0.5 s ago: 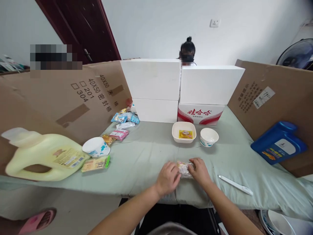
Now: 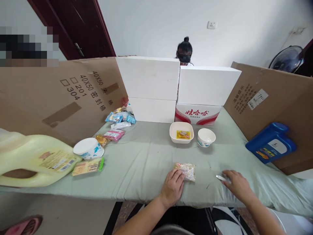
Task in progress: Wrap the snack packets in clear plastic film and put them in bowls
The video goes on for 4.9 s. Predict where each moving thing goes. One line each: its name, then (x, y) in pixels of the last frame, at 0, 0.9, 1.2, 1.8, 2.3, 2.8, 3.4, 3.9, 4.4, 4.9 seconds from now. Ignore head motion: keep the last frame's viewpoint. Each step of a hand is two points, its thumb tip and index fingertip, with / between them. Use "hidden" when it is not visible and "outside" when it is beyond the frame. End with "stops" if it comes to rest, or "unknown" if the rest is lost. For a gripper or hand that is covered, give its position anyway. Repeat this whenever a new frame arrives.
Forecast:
yellow snack packet: (185, 172) (187, 172) (179, 174) (178, 172) (175, 175) (183, 175) (185, 182) (184, 175) (183, 175) (181, 167)
clear plastic film: (186, 172) (188, 172) (180, 175) (175, 172) (177, 177) (193, 176) (192, 182) (190, 184) (185, 184) (180, 179)
white utility knife: (230, 183) (223, 182) stops
left hand: (181, 182)/(187, 175) (182, 177)/(184, 169) (173, 168)/(174, 169) (179, 183)/(182, 179) (172, 176)/(175, 173) (172, 175)/(176, 175) (177, 192)/(181, 186) (176, 165)/(177, 165) (175, 191)/(180, 174) (175, 171)/(180, 161)
right hand: (222, 177)/(221, 173) (218, 179)/(215, 177) (187, 180)/(183, 166) (187, 176)/(183, 177) (181, 184)/(178, 171) (223, 173)/(221, 171) (193, 193)/(196, 198) (191, 212)/(195, 210) (188, 190)/(185, 167) (186, 189)/(188, 164)

